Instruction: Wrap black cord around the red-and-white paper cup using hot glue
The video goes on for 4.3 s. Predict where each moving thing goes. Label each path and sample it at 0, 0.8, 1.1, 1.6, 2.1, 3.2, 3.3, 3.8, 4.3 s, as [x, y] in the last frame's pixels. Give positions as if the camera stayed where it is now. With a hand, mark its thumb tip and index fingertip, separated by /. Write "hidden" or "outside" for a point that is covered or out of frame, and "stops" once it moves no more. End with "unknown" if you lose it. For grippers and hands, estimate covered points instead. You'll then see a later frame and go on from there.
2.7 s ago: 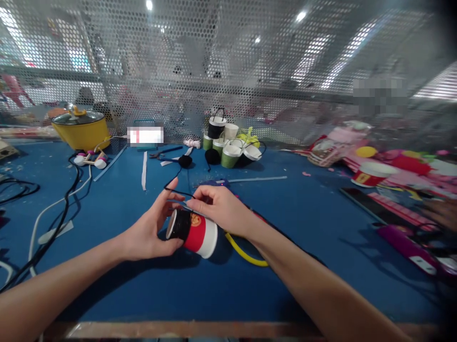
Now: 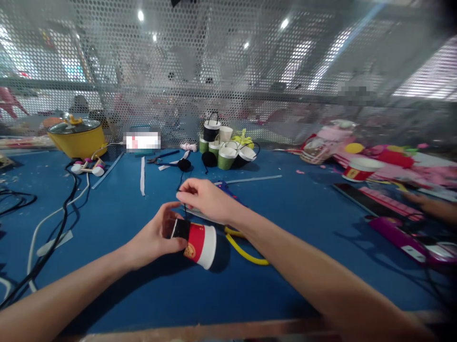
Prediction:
red-and-white paper cup: [194, 242] [191, 228] [183, 214] [186, 219] [189, 227] [183, 219] stops
blue hot glue gun: [224, 189] [224, 189] [224, 189] [218, 189] [218, 179] [221, 215] [222, 217] [223, 216] [226, 216]
ball of black cord: [184, 165] [189, 160] [184, 155] [182, 159] stops
black cord strand: [183, 201] [156, 203] [145, 194] [151, 198] [160, 203] [158, 196] stops
left hand: [190, 240]/[184, 206] [182, 229]/[157, 176] [175, 216]/[144, 168] [179, 223]/[150, 173] [182, 233]/[161, 180] [178, 223]/[157, 176] [178, 224]/[157, 176] [180, 226]/[158, 176] [182, 229]/[162, 175]
right hand: [176, 194]/[182, 197] [179, 151]/[181, 150] [181, 152]/[182, 150] [229, 199]/[229, 198] [227, 188]/[227, 195] [223, 225]/[227, 233] [223, 226]/[225, 231] [223, 226]/[228, 231] [225, 228]/[231, 233]

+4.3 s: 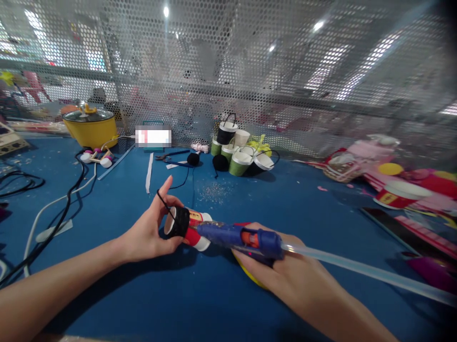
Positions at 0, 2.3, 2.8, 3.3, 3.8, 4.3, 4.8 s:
red-and-white paper cup: [189, 227] [188, 227] [192, 232] [190, 232] [193, 241] [195, 243] [202, 255]
blue hot glue gun: [243, 238] [245, 238] [244, 224] [238, 192] [224, 198] [229, 200] [237, 203]
black cord strand: [164, 200] [162, 200] [164, 208] [163, 203] [167, 204] [183, 196] [196, 207]
left hand: [185, 237]/[169, 175] [184, 236]/[170, 176] [183, 244]/[179, 183] [182, 240]/[173, 178] [184, 247]/[174, 182] [188, 250]/[178, 183] [191, 264]/[186, 189]
right hand: [234, 245]/[240, 251] [238, 243]/[241, 254] [238, 231]/[232, 241] [233, 199]/[240, 208] [213, 193]/[217, 199] [194, 214]/[200, 221] [196, 216]/[206, 224]

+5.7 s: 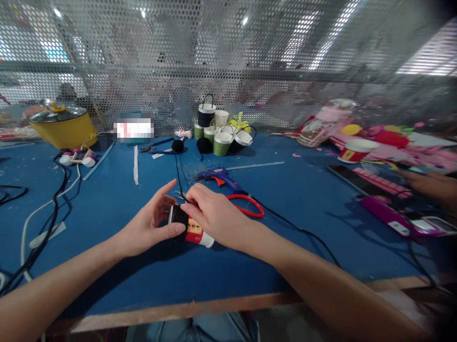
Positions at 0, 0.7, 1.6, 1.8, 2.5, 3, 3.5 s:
red-and-white paper cup: [191, 227] [187, 225] [194, 251] [188, 227] [184, 215] [180, 210] [177, 206]
blue hot glue gun: [218, 176] [218, 176] [218, 176] [218, 176] [223, 162] [223, 195] [221, 206]
black cord strand: [181, 193] [181, 194] [167, 195] [158, 194] [151, 189] stops
left hand: [185, 225]/[177, 180] [184, 228]/[176, 181] [183, 247]/[191, 191] [180, 229]/[166, 170] [178, 218]/[154, 163] [175, 215]/[154, 165] [174, 212]/[153, 165]
right hand: [183, 204]/[190, 209] [181, 207]/[187, 211] [162, 174]/[171, 178] [216, 159]/[219, 166] [225, 178]/[227, 178] [220, 208]/[217, 212] [220, 211]/[221, 216]

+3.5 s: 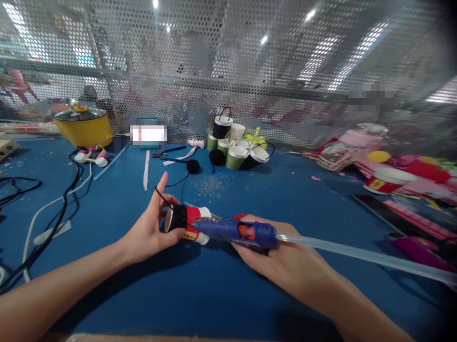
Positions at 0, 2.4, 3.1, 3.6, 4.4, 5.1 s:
red-and-white paper cup: [188, 222] [189, 222] [193, 226] [187, 222] [195, 236] [200, 245]
blue hot glue gun: [240, 232] [243, 231] [236, 210] [221, 187] stops
black cord strand: [162, 196] [162, 198] [164, 204] [160, 195] [181, 189] [187, 194]
left hand: [184, 228]/[166, 174] [183, 232]/[169, 173] [185, 238]/[176, 178] [181, 229]/[165, 172] [188, 243]/[174, 175] [188, 256]/[185, 186]
right hand: [235, 235]/[237, 241] [239, 237]/[244, 247] [230, 218]/[235, 229] [222, 186]/[232, 199] [191, 202]/[198, 208] [192, 208]/[200, 217]

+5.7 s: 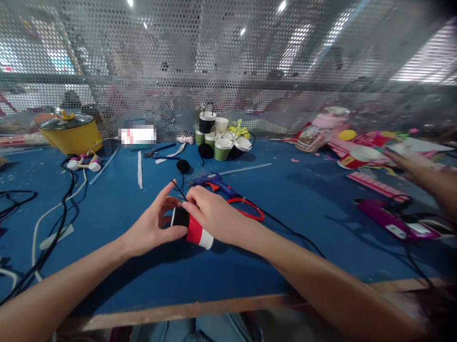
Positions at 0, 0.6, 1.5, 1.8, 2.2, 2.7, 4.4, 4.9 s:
red-and-white paper cup: [192, 228] [188, 229] [187, 218] [186, 216] [188, 222] [191, 228] [188, 228] [189, 237]
ball of black cord: [184, 166] [184, 166] [174, 143] [147, 160] [120, 182] [98, 201] [183, 146] [184, 147]
black cord strand: [179, 190] [175, 191] [174, 182] [168, 189] [173, 195] [177, 202] [180, 189] [170, 189]
left hand: [187, 226]/[176, 181] [183, 227]/[174, 181] [179, 215]/[167, 172] [180, 213]/[172, 173] [181, 224]/[184, 183] [179, 239]/[190, 189] [172, 224]/[193, 199] [174, 227]/[182, 179]
right hand: [185, 202]/[190, 208] [180, 201]/[183, 205] [170, 144]/[171, 146] [160, 149]/[162, 164] [131, 183]/[112, 170] [100, 212]/[85, 204] [183, 122]/[183, 125] [178, 182]/[187, 201]

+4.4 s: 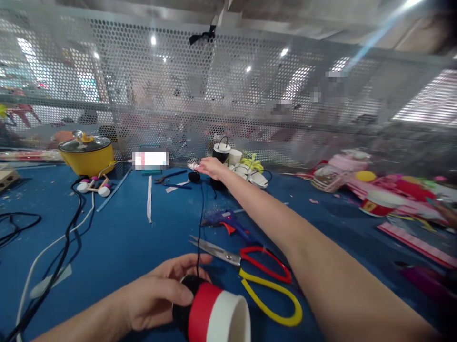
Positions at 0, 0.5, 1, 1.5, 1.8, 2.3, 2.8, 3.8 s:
red-and-white paper cup: [211, 314] [214, 331] outside [209, 292] [191, 255] [201, 278] [196, 268] [198, 273]
blue hot glue gun: [224, 219] [224, 220] [224, 220] [224, 220] [229, 216] [253, 245] [254, 274] [251, 272]
black cord strand: [199, 247] [188, 249] [176, 252] [170, 256] [152, 240] [166, 250] [165, 244] [168, 254]
left hand: [192, 307]/[213, 262] [197, 319]/[201, 232] outside/[222, 277] [206, 297]/[179, 215] [189, 262]/[156, 197] [193, 282]/[177, 213] [191, 274]/[173, 210] [191, 283]/[184, 219]
right hand: [197, 154]/[196, 156] [199, 242]/[207, 266] [158, 243]/[165, 244] [240, 235]/[242, 237] [243, 232]/[239, 220] [248, 272]/[246, 272] [248, 283]/[246, 296] [248, 281]/[259, 296]

